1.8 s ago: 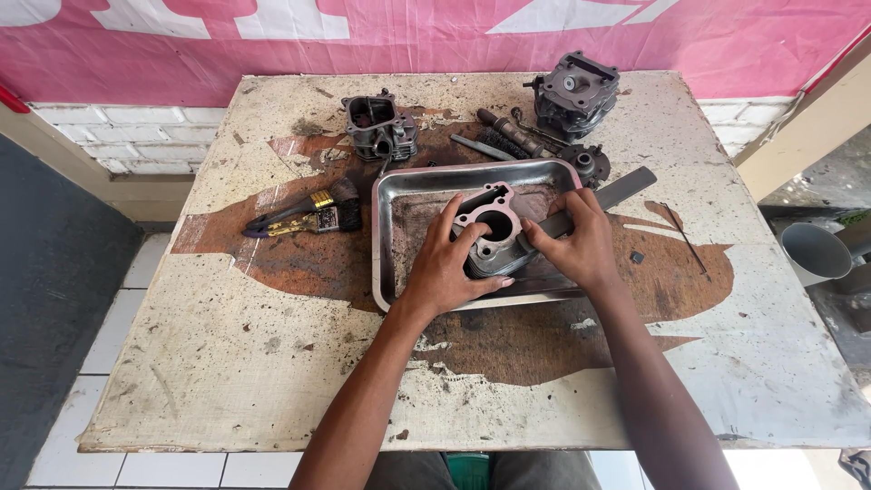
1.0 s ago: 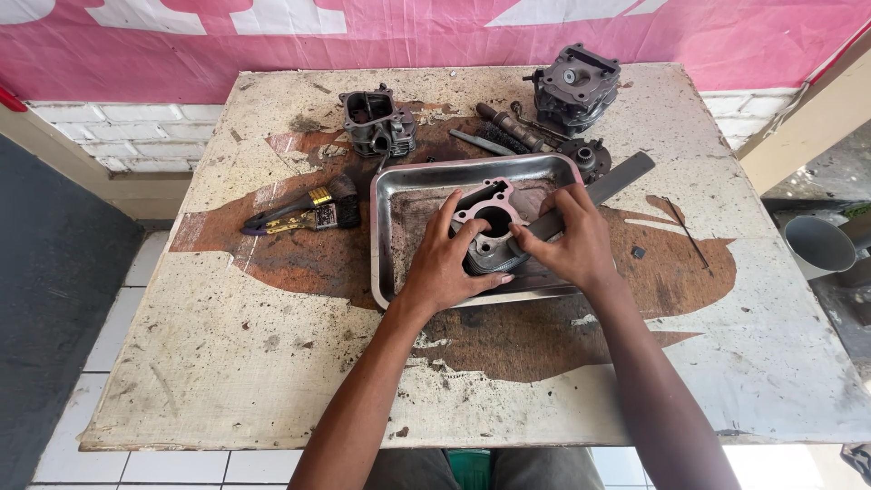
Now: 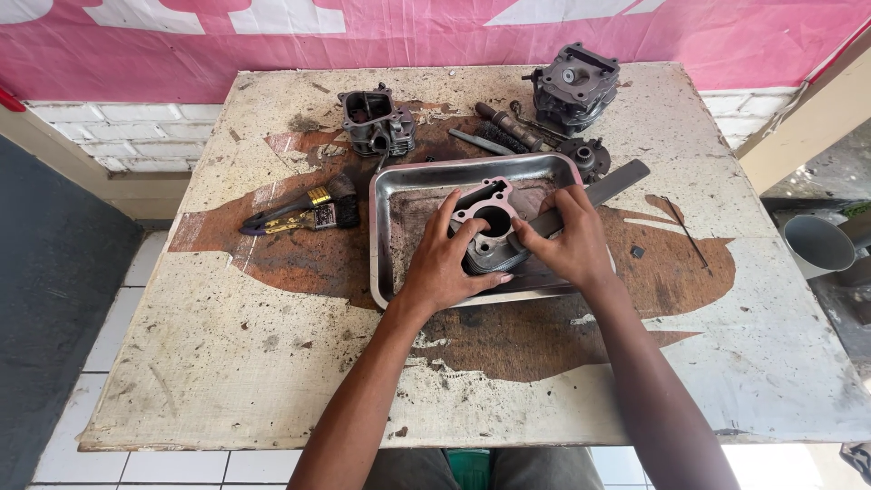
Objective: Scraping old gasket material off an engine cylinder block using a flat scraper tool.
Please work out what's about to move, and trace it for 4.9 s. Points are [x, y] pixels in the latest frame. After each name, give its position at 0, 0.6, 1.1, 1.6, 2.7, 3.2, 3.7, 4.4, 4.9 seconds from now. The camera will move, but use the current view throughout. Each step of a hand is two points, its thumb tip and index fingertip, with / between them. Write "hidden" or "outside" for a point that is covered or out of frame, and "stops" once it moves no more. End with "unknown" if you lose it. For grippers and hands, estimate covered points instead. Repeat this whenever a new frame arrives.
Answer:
long flat gray metal scraper: [581, 203] [591, 203] [583, 203] [582, 204] [592, 202] stops
right hand: [517, 226]/[545, 215] [528, 221]/[553, 213] [522, 225]/[547, 215] [524, 225]/[548, 214] [533, 220]/[558, 211] [534, 219]/[559, 211] [534, 218]/[558, 210] [538, 215]/[563, 208] [540, 214]/[561, 210]

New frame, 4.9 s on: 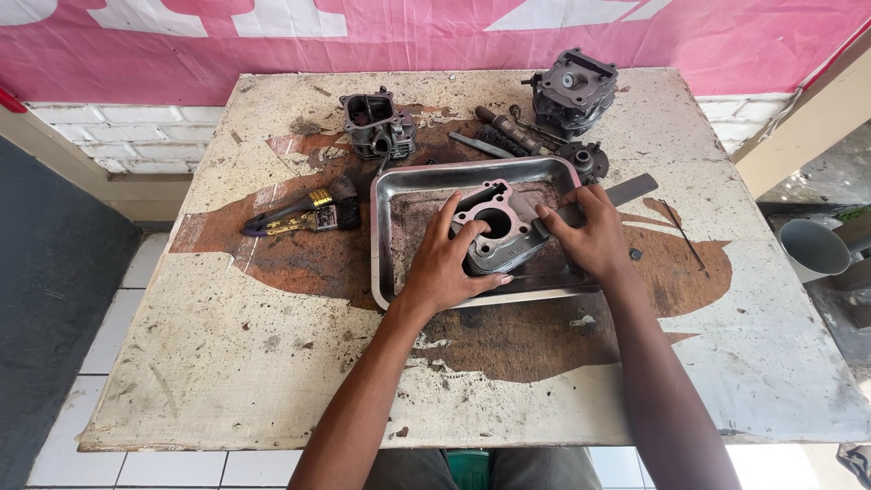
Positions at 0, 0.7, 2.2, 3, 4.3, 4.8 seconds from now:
right hand: [539, 216]/[560, 212] [523, 225]/[549, 215] [536, 215]/[560, 211] stops

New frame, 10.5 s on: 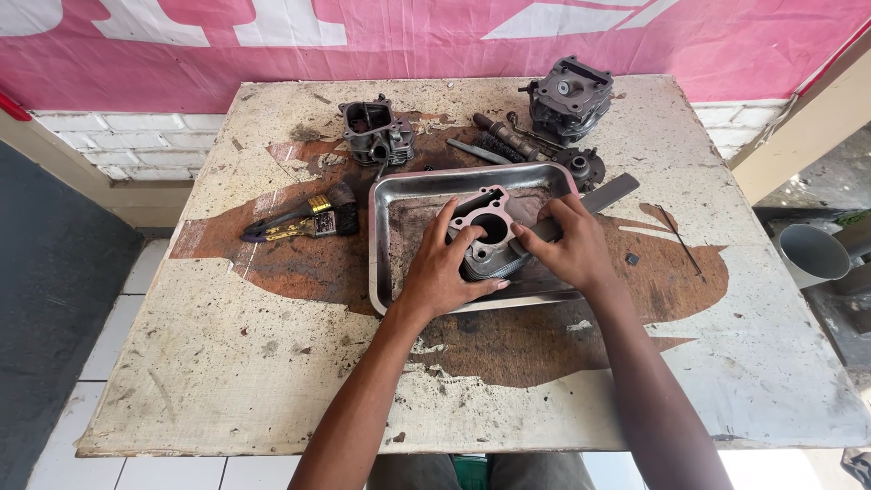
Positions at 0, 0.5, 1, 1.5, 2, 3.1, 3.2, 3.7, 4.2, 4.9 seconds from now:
long flat gray metal scraper: [576, 214] [579, 211] [579, 212] [579, 212] [575, 213] [573, 218] [587, 210] [588, 210] [589, 210] [612, 207]
right hand: [518, 233]/[543, 226] [518, 232]/[544, 224] [520, 232]/[545, 223] [518, 231]/[542, 224] [517, 231]/[542, 223] [514, 240]/[545, 224] [523, 231]/[553, 219] [525, 229]/[552, 218] [529, 228]/[555, 218] [543, 217]/[573, 211]

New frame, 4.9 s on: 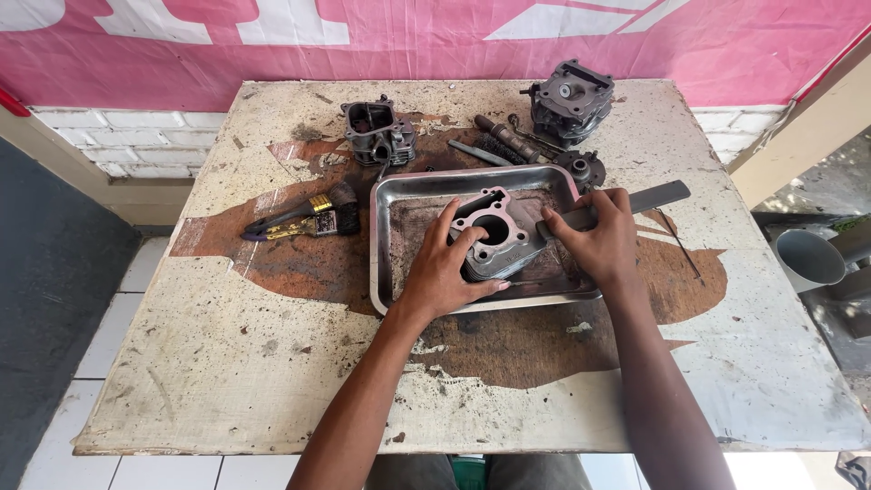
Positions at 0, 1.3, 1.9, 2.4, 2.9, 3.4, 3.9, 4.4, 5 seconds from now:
long flat gray metal scraper: [612, 210] [613, 210] [597, 212] stops
right hand: [543, 218]/[574, 213] [537, 213]/[569, 211] [531, 223]/[559, 218] [530, 232]/[558, 224] [531, 225]/[559, 222] [533, 222]/[559, 221] stops

